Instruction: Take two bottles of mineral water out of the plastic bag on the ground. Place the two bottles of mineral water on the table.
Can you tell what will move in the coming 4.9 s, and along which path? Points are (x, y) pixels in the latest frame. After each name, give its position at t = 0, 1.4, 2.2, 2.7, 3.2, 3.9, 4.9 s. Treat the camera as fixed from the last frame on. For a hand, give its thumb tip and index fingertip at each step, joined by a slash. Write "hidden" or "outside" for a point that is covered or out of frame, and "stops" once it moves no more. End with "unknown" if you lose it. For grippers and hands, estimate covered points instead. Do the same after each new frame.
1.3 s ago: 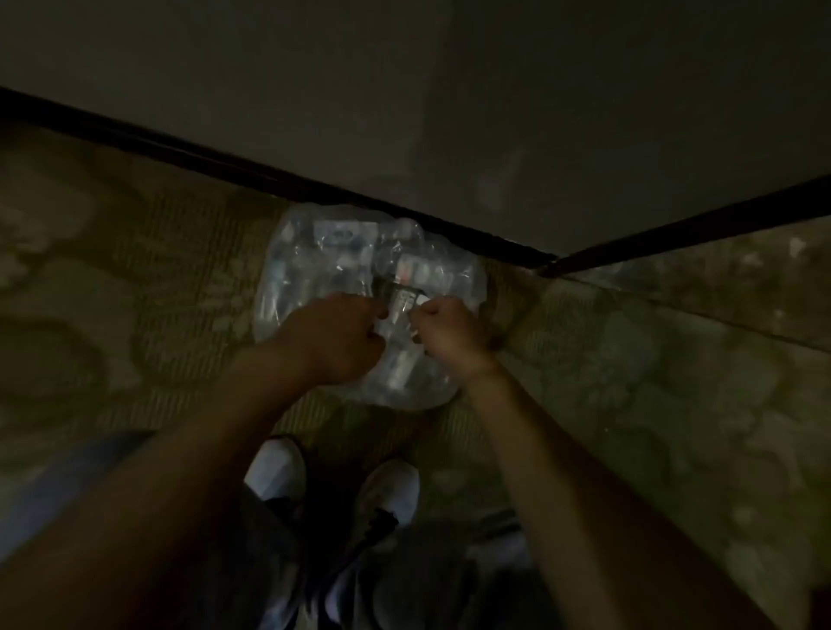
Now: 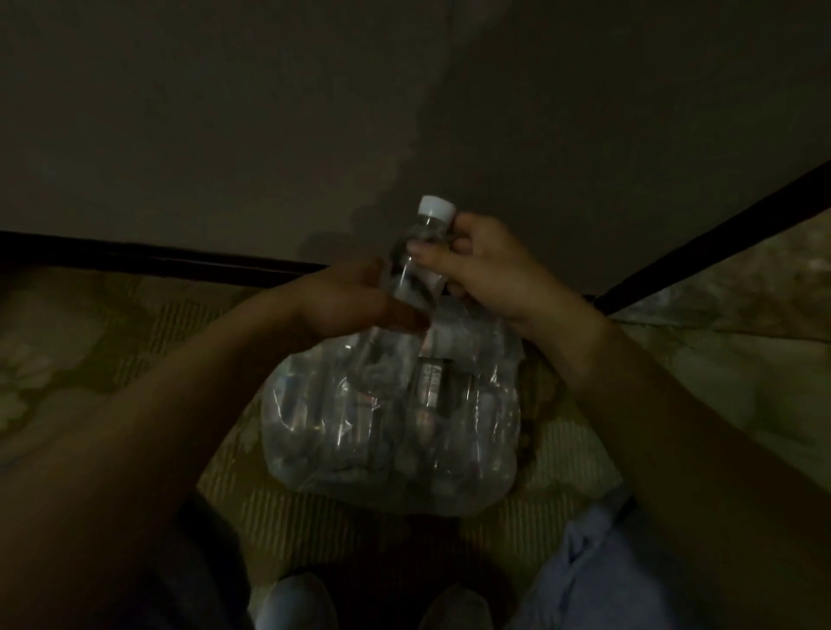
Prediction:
clear water bottle with white cap: (408, 296) (338, 315) hidden hidden hidden hidden hidden
left hand: (424, 323)/(435, 298) (384, 327)/(324, 297) unknown
right hand: (411, 242)/(412, 234) (384, 359)/(415, 316) unknown

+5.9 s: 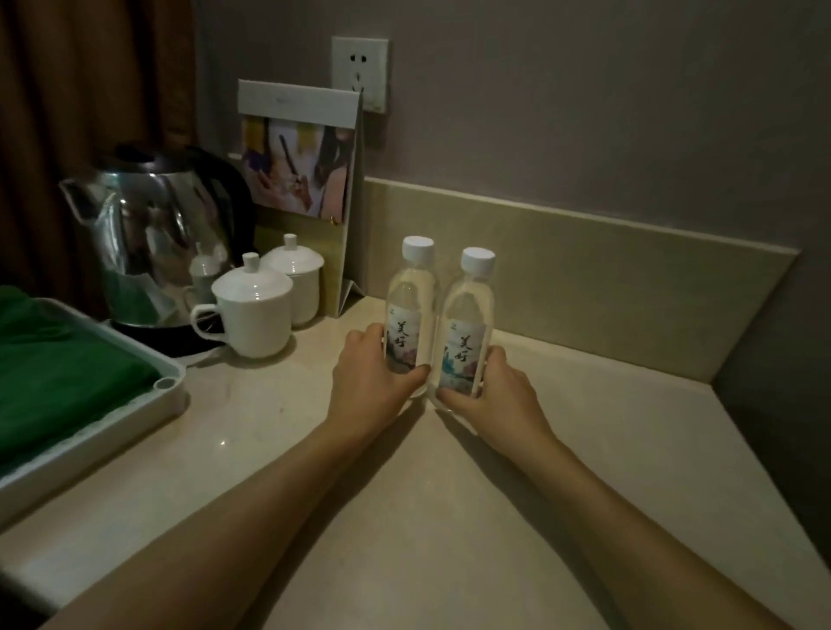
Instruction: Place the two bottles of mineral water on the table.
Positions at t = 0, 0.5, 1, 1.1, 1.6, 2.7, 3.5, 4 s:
clear water bottle with white cap: (409, 322) (377, 280) (378, 257) (379, 254) (378, 249) (373, 247) stops
clear water bottle with white cap: (464, 333) (411, 287) (410, 261) (409, 258) stops
left hand: (430, 367)/(401, 333) (403, 336)/(378, 306) (401, 309)/(377, 287) (401, 307)/(376, 286) (401, 301)/(375, 283) stops
right hand: (434, 390)/(469, 362) (411, 342)/(442, 333) (413, 314)/(440, 313) (412, 311)/(438, 309) (414, 307)/(440, 304) (414, 307)/(439, 302) (413, 307)/(438, 303) (405, 305)/(440, 300)

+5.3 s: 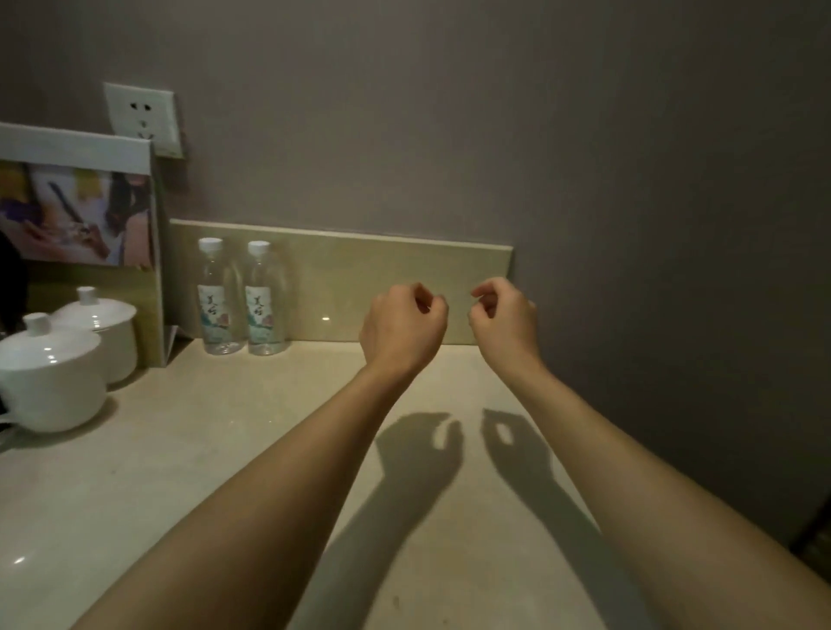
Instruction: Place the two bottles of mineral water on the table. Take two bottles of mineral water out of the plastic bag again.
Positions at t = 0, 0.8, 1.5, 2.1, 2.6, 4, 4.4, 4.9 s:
clear water bottle with white cap: hidden hidden hidden hidden hidden hidden outside (738, 601)
left hand: (440, 292)/(439, 305) outside outside outside (820, 577)/(823, 583) outside outside (755, 610)/(734, 600)
right hand: (482, 306)/(473, 294) outside outside outside outside outside outside (731, 584)/(729, 583)

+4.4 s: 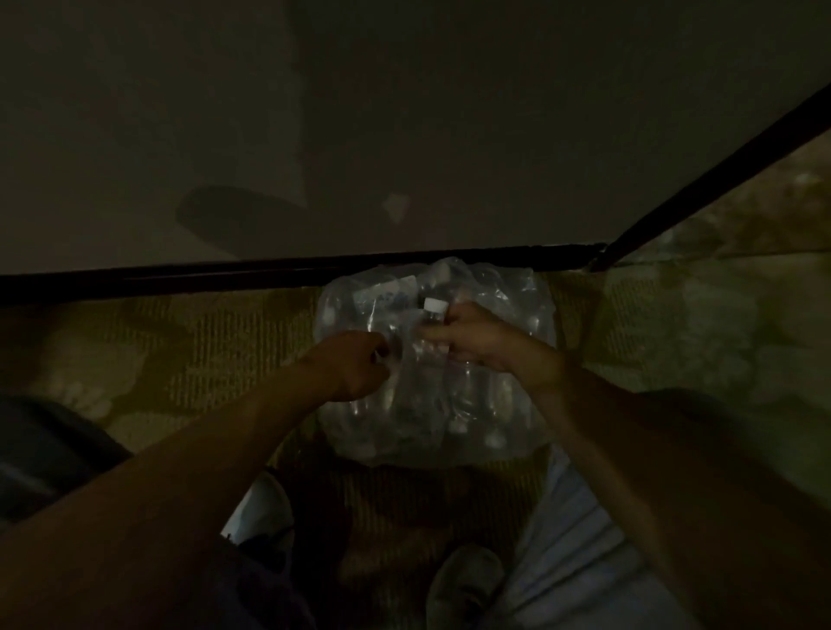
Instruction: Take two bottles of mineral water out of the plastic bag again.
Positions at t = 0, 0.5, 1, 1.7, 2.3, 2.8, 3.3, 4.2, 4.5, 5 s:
clear water bottle with white cap: (432, 335) (443, 272) (336, 334) (347, 357) (382, 355) (420, 402) hidden hidden hidden hidden
clear water bottle with white cap: hidden hidden hidden hidden (462, 327) (565, 373) hidden hidden hidden hidden
left hand: (388, 365)/(388, 347) (473, 296)/(451, 266) (366, 323)/(360, 316) (374, 349)/(372, 341) (409, 335)/(385, 331) (433, 313)/(479, 379) unknown
right hand: (417, 334)/(418, 330) (429, 225)/(446, 222) (435, 361)/(434, 366) (378, 332)/(380, 350) (436, 310)/(453, 306) (614, 363)/(555, 385) unknown

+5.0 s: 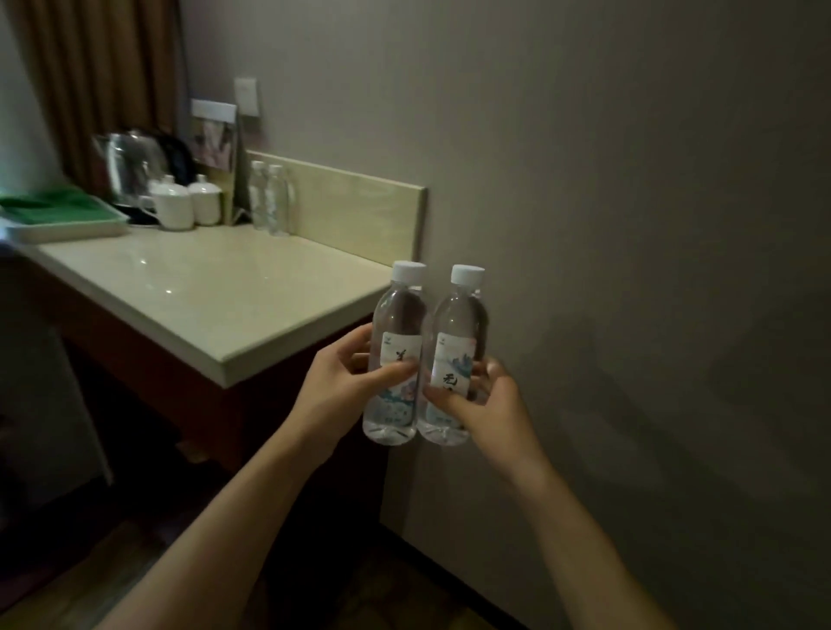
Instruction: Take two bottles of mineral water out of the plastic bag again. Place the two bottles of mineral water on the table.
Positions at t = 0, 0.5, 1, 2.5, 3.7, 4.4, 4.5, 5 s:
clear water bottle with white cap: (396, 356) (271, 294) (265, 258) (269, 217) (298, 208) stops
clear water bottle with white cap: (453, 359) (325, 296) (304, 260) (292, 222) (317, 214) stops
left hand: (415, 369)/(411, 332) (286, 301)/(276, 275) (273, 261)/(267, 240) (272, 241)/(261, 232) (293, 227)/(286, 225) stops
right hand: (425, 389)/(451, 361) (300, 325)/(325, 298) (283, 280)/(309, 261) (275, 239)/(297, 240) (300, 229)/(317, 235) stops

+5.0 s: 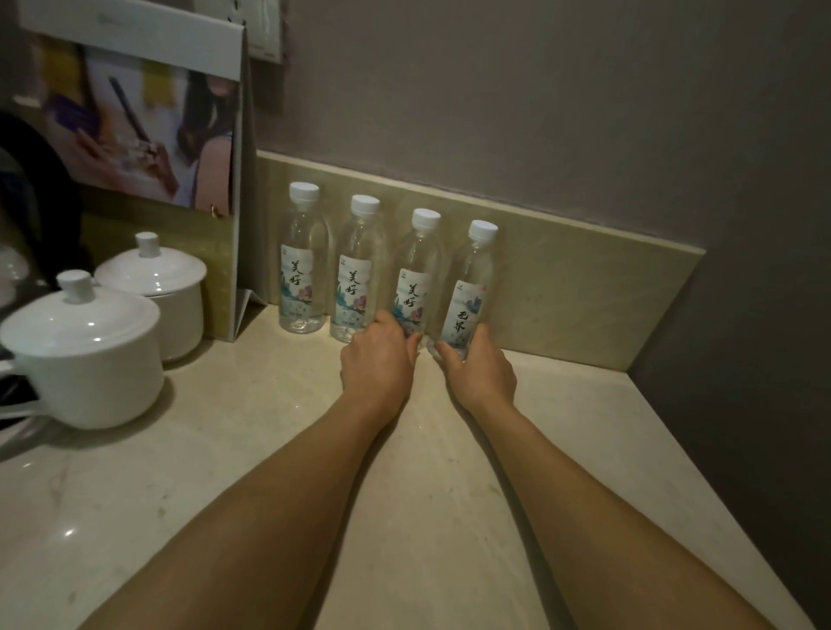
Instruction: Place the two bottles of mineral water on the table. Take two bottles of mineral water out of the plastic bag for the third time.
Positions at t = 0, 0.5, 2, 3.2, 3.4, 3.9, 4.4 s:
left hand: (415, 328)/(386, 326) (415, 328)/(386, 326) (421, 332)/(399, 335) outside outside outside outside
right hand: (440, 339)/(468, 344) (439, 338)/(469, 343) (433, 340)/(470, 332) outside outside outside outside

